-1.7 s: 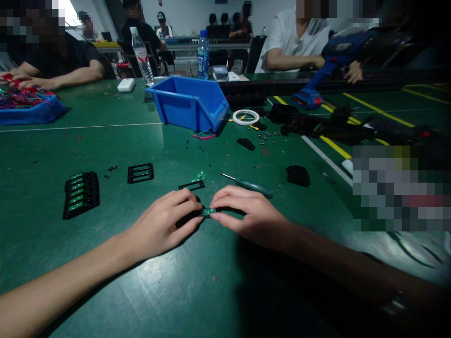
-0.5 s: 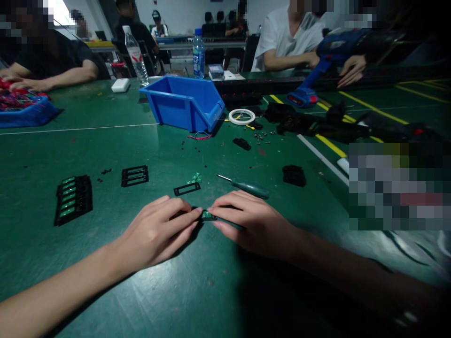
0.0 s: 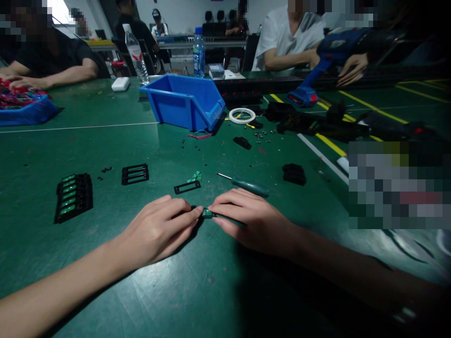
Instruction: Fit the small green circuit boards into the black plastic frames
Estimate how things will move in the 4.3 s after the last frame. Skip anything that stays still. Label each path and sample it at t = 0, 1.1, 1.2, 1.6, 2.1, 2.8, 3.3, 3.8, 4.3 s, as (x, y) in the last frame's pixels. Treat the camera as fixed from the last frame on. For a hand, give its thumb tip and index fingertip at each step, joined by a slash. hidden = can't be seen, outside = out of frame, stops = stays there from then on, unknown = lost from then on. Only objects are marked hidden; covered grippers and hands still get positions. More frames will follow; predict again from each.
left hand: (190, 225)/(205, 212) (190, 227)/(202, 216) (190, 227)/(202, 216) (190, 225)/(203, 213) (190, 226)/(203, 214) (191, 228)/(203, 217) (193, 228)/(201, 223) (191, 228)/(202, 221) (191, 228)/(204, 216)

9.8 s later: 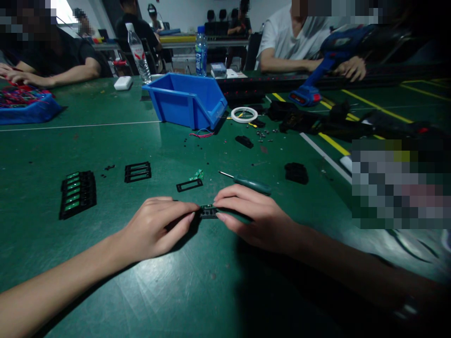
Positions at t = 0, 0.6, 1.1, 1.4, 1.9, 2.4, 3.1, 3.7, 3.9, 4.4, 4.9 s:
small green circuit board: (208, 207) (202, 189) stops
open rectangular black plastic frame: (189, 185) (191, 184) (189, 192) (190, 192) (189, 191) (188, 190) (188, 190) (189, 190) (189, 190) (188, 190) (188, 196)
left hand: (191, 219)/(201, 209) (190, 204)/(195, 187) (191, 203)/(194, 187) (199, 203)/(199, 183) (202, 194)/(205, 180) (195, 184)/(196, 175) (182, 188)/(193, 184) (185, 192)/(195, 184) (184, 190)/(193, 186) (181, 192)/(188, 191) (182, 193)/(187, 195)
right hand: (223, 216)/(213, 211) (220, 210)/(213, 198) (220, 209)/(213, 198) (219, 209)/(212, 198) (219, 210)/(212, 201) (219, 209)/(211, 201) (219, 208)/(212, 202) (220, 209)/(212, 203) stops

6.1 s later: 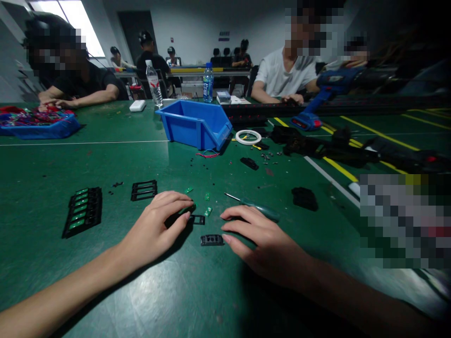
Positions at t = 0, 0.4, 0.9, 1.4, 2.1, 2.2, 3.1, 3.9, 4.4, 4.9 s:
small green circuit board: (189, 208) (190, 207) (191, 205) (195, 207) (218, 255) (220, 260) (219, 241) (217, 248) (219, 241) (214, 250)
black plastic housing with recesses: (212, 240) (212, 240) (212, 240) (212, 240) hidden hidden (212, 246) (213, 251) stops
left hand: (190, 215)/(197, 209) (198, 205)/(192, 207) (194, 208)/(190, 207) (194, 208)/(191, 214) (215, 255)/(210, 261) (219, 258)/(213, 264) (205, 256)/(211, 246) (205, 260)/(212, 249) (209, 269)/(198, 247) (206, 264)/(208, 250)
right hand: (228, 236)/(221, 234) (226, 236)/(219, 234) (227, 236)/(220, 234) (227, 236)/(220, 233) (226, 253)/(214, 245) (225, 257)/(215, 257) (224, 236)/(220, 241) (223, 252)/(217, 249) (224, 244)/(218, 242) (221, 253)/(214, 251)

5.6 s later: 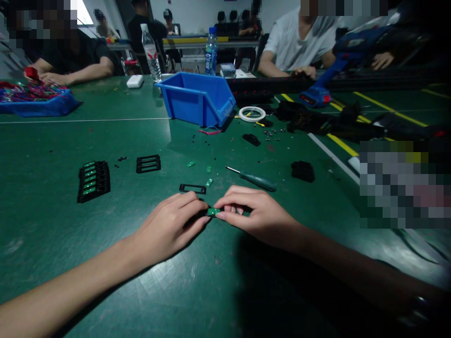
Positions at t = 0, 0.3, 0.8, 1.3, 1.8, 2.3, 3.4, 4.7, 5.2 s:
right hand: (218, 213)/(214, 211) (221, 214)/(214, 209) (226, 208)/(223, 216) (224, 211)/(222, 216) (226, 210)/(220, 213) (229, 224)/(218, 215) (227, 224)/(220, 217) stops

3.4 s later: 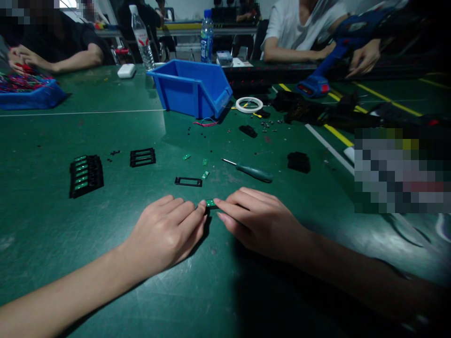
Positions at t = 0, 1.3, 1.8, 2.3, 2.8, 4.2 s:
left hand: (204, 221)/(206, 211) (199, 211)/(202, 208) (200, 213)/(205, 208) (199, 214)/(205, 207) (200, 213)/(205, 208) (201, 220)/(211, 210)

